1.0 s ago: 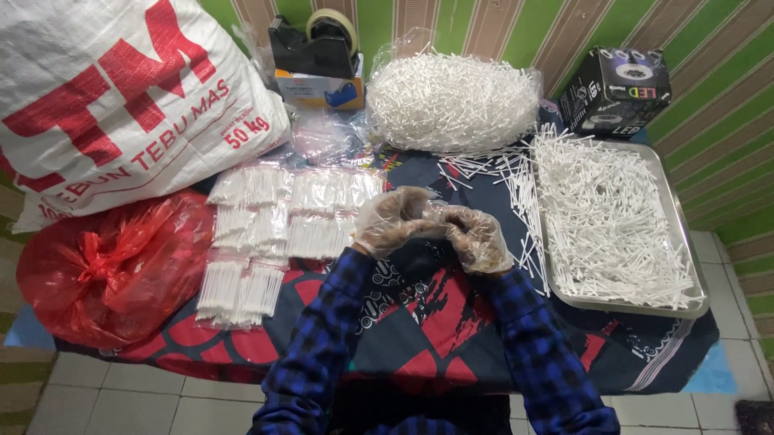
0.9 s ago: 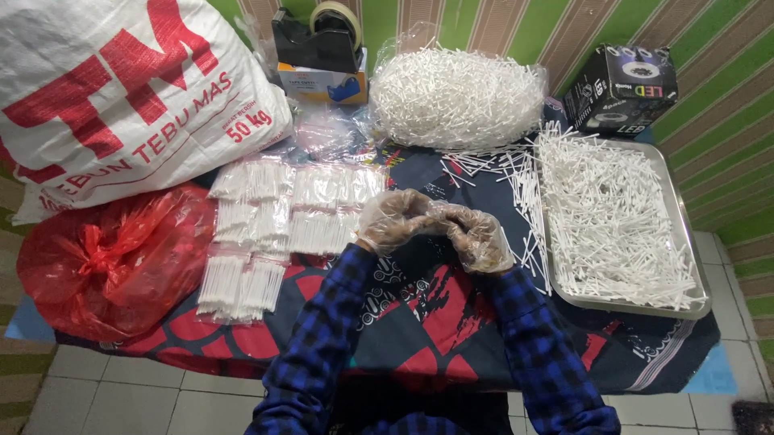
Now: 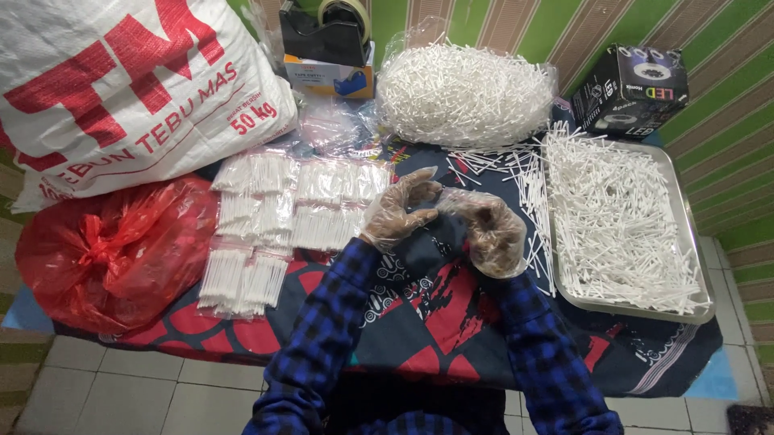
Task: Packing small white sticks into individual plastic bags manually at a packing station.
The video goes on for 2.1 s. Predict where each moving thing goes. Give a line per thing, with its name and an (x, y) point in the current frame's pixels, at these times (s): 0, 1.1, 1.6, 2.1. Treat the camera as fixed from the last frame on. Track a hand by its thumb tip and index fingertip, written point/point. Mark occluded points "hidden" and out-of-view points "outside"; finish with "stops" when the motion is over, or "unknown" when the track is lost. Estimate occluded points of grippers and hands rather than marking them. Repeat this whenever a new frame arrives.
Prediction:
left hand: (438, 217)/(431, 170) (430, 215)/(432, 204) (446, 227)/(441, 211) (447, 235)/(441, 209)
right hand: (446, 201)/(453, 200) (444, 220)/(443, 213) (445, 206)/(446, 208) (445, 210)/(450, 201)

